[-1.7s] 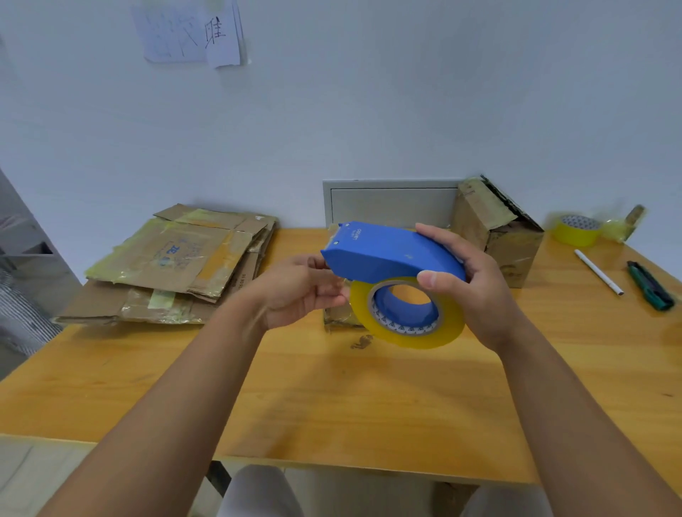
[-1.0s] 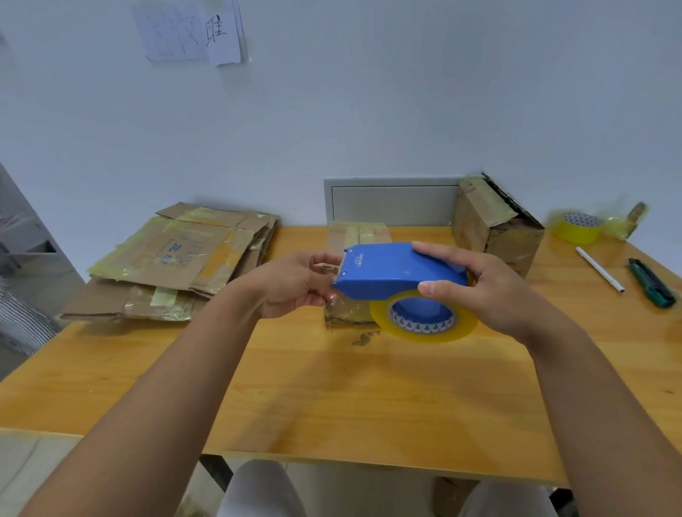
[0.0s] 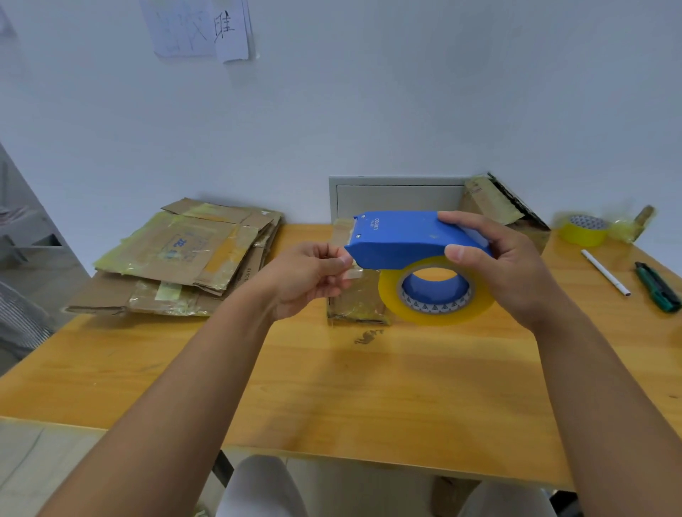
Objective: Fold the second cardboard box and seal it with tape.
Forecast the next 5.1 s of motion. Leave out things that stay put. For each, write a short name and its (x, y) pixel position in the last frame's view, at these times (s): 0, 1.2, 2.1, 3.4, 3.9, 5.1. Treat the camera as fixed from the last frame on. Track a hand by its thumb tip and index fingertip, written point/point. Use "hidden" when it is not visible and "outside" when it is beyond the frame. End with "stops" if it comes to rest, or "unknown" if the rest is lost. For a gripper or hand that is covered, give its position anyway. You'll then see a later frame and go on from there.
blue tape dispenser with yellowish tape roll: (425, 263) (434, 258) (422, 265) (426, 284) (433, 288) (429, 280)
small taped cardboard box: (357, 280) (357, 280) (355, 274) (363, 261) (367, 252) (358, 252)
left hand: (347, 264)/(350, 264) (326, 257)/(324, 254) (353, 287)/(345, 263) (357, 292)/(353, 259) (361, 276)/(353, 257) (364, 268)/(352, 250)
right hand: (442, 247)/(439, 216) (439, 245)/(429, 221) (425, 249)/(418, 226) (430, 266)/(426, 242) (442, 279)/(438, 249) (432, 263)/(446, 246)

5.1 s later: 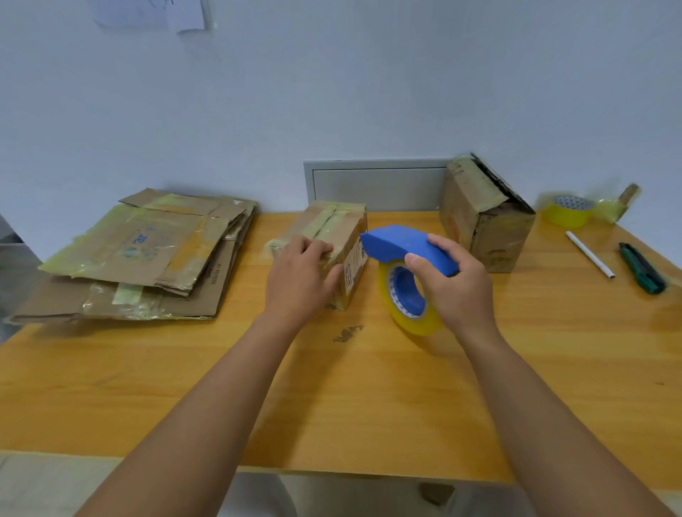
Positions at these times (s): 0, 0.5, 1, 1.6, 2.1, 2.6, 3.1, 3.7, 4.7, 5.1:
blue tape dispenser with yellowish tape roll: (409, 273) (394, 271) stops
small taped cardboard box: (323, 249) (313, 247) (308, 248) stops
left hand: (340, 261)/(327, 242) (328, 264)/(327, 244) (333, 261)/(326, 256) (334, 243)/(327, 246) (335, 260)/(322, 251) (336, 244)/(324, 251) (341, 250)/(324, 253) (327, 249)/(325, 248) (300, 258)/(299, 250) (313, 258)/(300, 247)
right hand: (412, 255)/(427, 235) (394, 271)/(413, 248) (397, 274)/(417, 249) stops

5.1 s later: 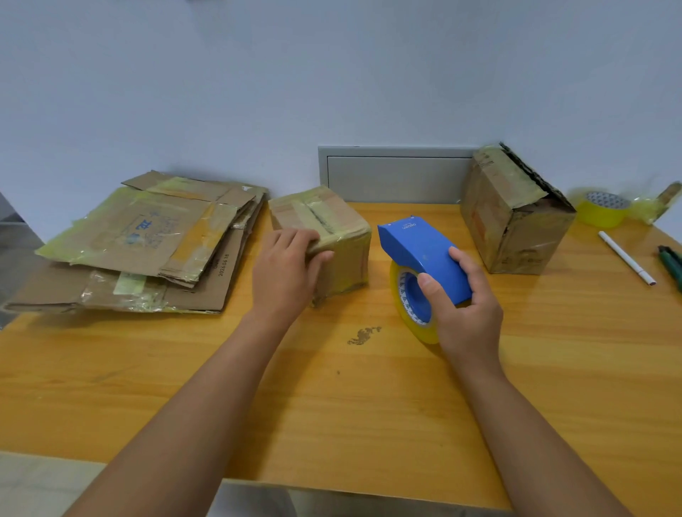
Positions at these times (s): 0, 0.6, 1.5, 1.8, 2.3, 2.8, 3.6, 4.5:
left hand: (329, 252)/(315, 240) (311, 255)/(311, 239) (307, 256)/(320, 233) (294, 251)/(317, 235) (309, 262)/(318, 235) (317, 261)/(299, 260) (311, 254)/(312, 243) (327, 251)/(318, 241)

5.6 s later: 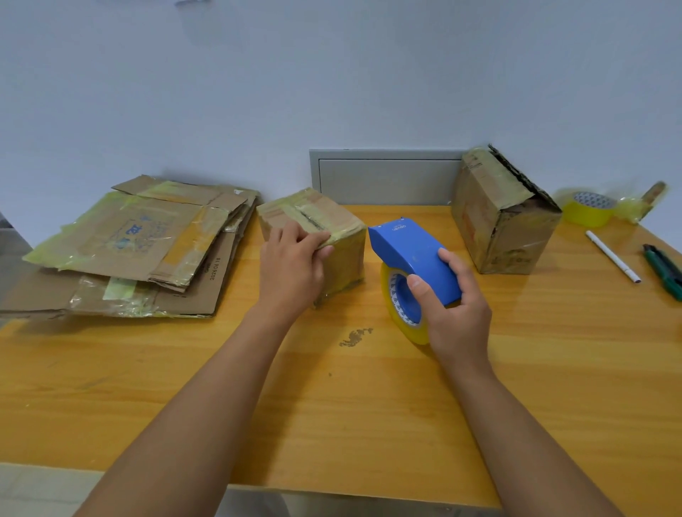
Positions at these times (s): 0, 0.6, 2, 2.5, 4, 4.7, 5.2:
blue tape dispenser with yellowish tape roll: (412, 275) (421, 274) (433, 273) (431, 273) (436, 271) (433, 272) (470, 258)
small taped cardboard box: (313, 245) (320, 241) (296, 242) (305, 244) (290, 247) (307, 231) (368, 229)
left hand: (326, 246)/(323, 234) (321, 242)/(327, 234) (354, 228)/(336, 231) (334, 224)/(328, 227) (282, 247)/(200, 215) (317, 250)/(298, 214) (360, 238)/(355, 213)
right hand: (417, 279)/(438, 250) (429, 273)/(451, 251) (440, 269)/(465, 248) (435, 269)/(463, 249) (443, 266)/(469, 248) (439, 268)/(466, 248) (481, 259)/(508, 234)

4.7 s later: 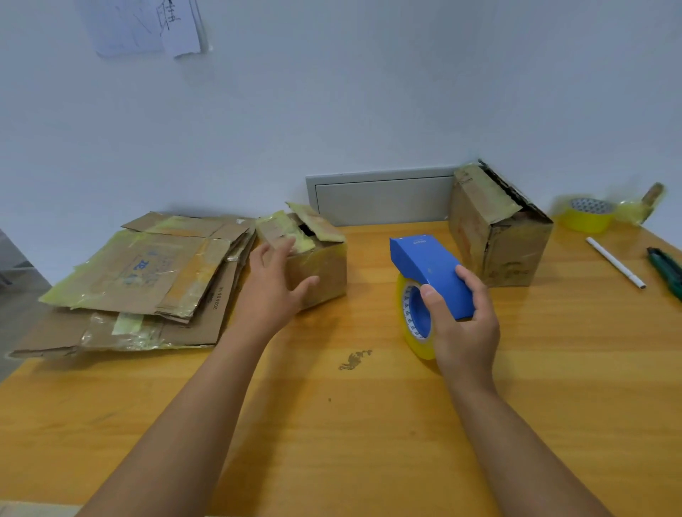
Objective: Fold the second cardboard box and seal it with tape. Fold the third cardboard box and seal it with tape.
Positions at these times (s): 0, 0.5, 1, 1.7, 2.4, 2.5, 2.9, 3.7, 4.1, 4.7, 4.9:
blue tape dispenser with yellowish tape roll: (427, 291) (460, 276) (509, 295) (465, 283) (487, 320) stops
small taped cardboard box: (304, 257) (363, 251) (430, 224) (437, 215) stops
cardboard box with blue printed characters: (147, 264) (147, 264) (147, 264) (147, 264) (147, 264) (147, 264) (135, 267) (154, 203) (207, 271) (297, 318) (295, 312)
left hand: (313, 275)/(293, 242) (354, 261)/(348, 237) (427, 233)/(422, 213) (380, 226)/(365, 194) (209, 283)/(198, 259) (187, 293)/(175, 265) (157, 315)/(157, 275) (11, 219)/(34, 212) (32, 269)/(57, 279) (149, 266)/(152, 238) (154, 302)/(168, 261)
right hand: (429, 288)/(455, 266) (466, 278)/(492, 251) (520, 301)/(545, 275) (474, 306)/(479, 275) (375, 324)/(392, 286) (314, 326)/(326, 291) (187, 343)/(187, 309) (240, 293)/(249, 244) (274, 252)/(341, 197) (328, 298)/(390, 238) (325, 312)/(389, 247)

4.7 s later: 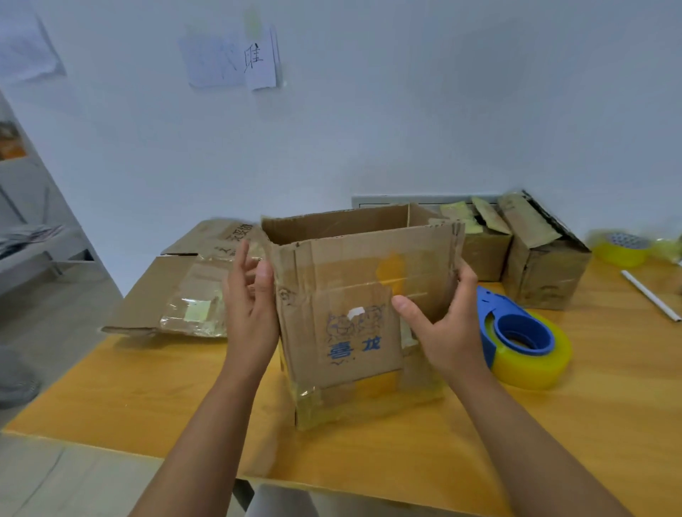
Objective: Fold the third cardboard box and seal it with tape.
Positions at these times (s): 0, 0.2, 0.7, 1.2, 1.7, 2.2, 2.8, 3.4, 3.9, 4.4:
cardboard box with blue printed characters: (362, 314) (364, 310) (359, 316) (358, 320) (358, 324) (358, 324) (357, 320) (340, 271) (352, 286) (355, 299)
left hand: (258, 260)/(252, 239) (269, 286)/(267, 258) (286, 291)/(294, 298) (299, 278)/(274, 207) (295, 278)/(296, 262) (326, 310)/(296, 256) (324, 304)/(298, 258) (259, 232)/(265, 264) (270, 268)/(261, 257) (278, 291)/(306, 320)
right hand: (396, 297)/(448, 252) (391, 310)/(446, 261) (417, 284)/(419, 263) (410, 279)/(433, 230) (404, 278)/(387, 250) (394, 278)/(387, 255) (384, 305)/(396, 260) (426, 299)/(436, 256) (434, 266)/(433, 269) (416, 269)/(408, 273)

